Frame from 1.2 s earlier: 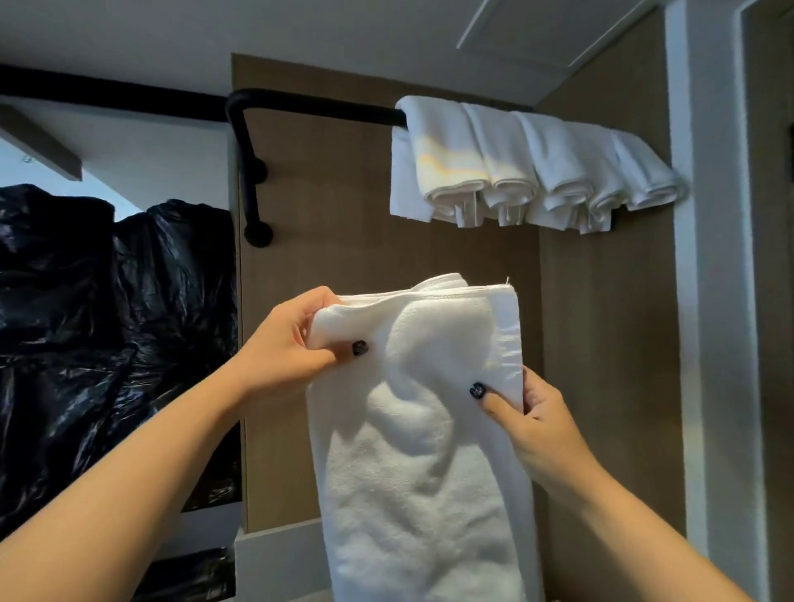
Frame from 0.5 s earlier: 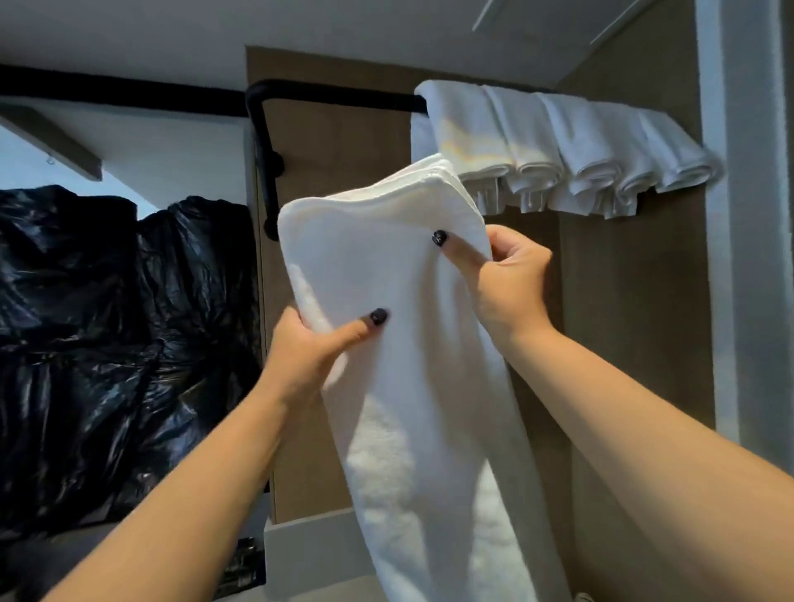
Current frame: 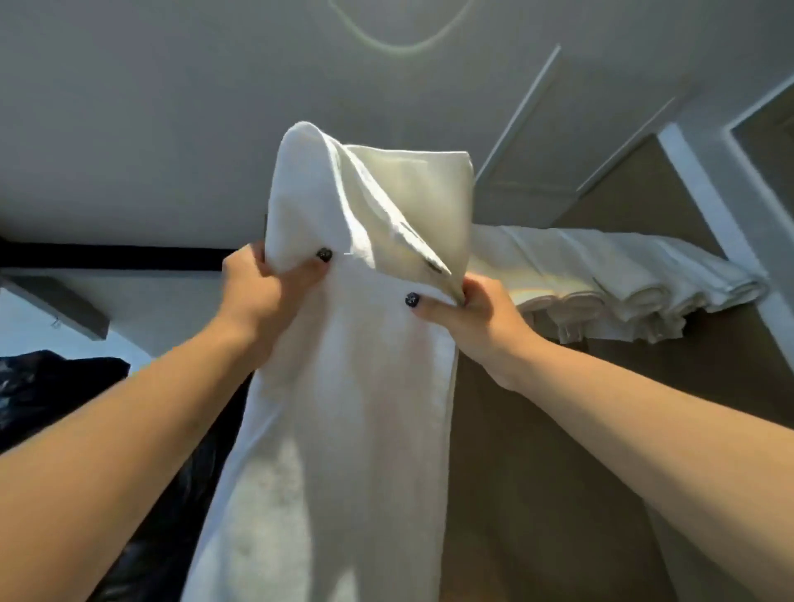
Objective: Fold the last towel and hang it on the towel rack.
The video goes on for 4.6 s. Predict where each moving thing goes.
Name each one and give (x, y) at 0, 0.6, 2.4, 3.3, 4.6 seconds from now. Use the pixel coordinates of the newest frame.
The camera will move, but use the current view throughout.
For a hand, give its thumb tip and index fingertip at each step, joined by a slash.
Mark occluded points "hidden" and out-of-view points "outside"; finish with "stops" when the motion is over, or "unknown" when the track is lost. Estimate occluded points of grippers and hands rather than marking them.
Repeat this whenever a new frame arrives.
white folded towel: (347, 372) (347, 279) (360, 303) (369, 308) (373, 306)
left hand: (333, 256)/(306, 254) (320, 158)/(286, 143) (322, 327)/(327, 324) (326, 292)/(295, 279) (352, 322)/(344, 311)
right hand: (410, 302)/(419, 304) (376, 181)/(396, 179) (373, 370)/(331, 314) (414, 306)/(433, 286) (413, 311)/(405, 306)

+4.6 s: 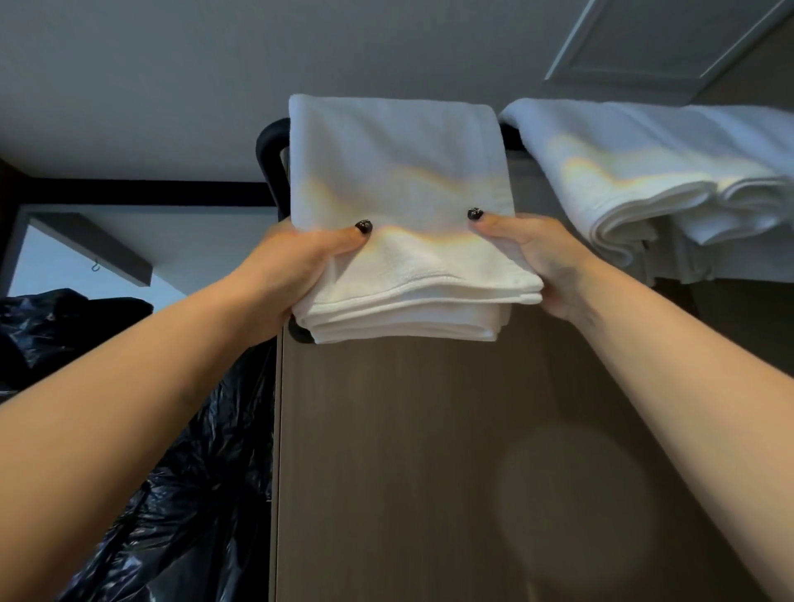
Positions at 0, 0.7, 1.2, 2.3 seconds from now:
white folded towel: (407, 217) (412, 210) (416, 236) (417, 222)
left hand: (374, 234)/(365, 224) (333, 148)/(273, 106) (340, 81)/(350, 109) (339, 110)/(324, 96)
right hand: (465, 223)/(454, 223) (512, 240)/(542, 267) (387, 84)/(408, 93) (408, 135)/(421, 97)

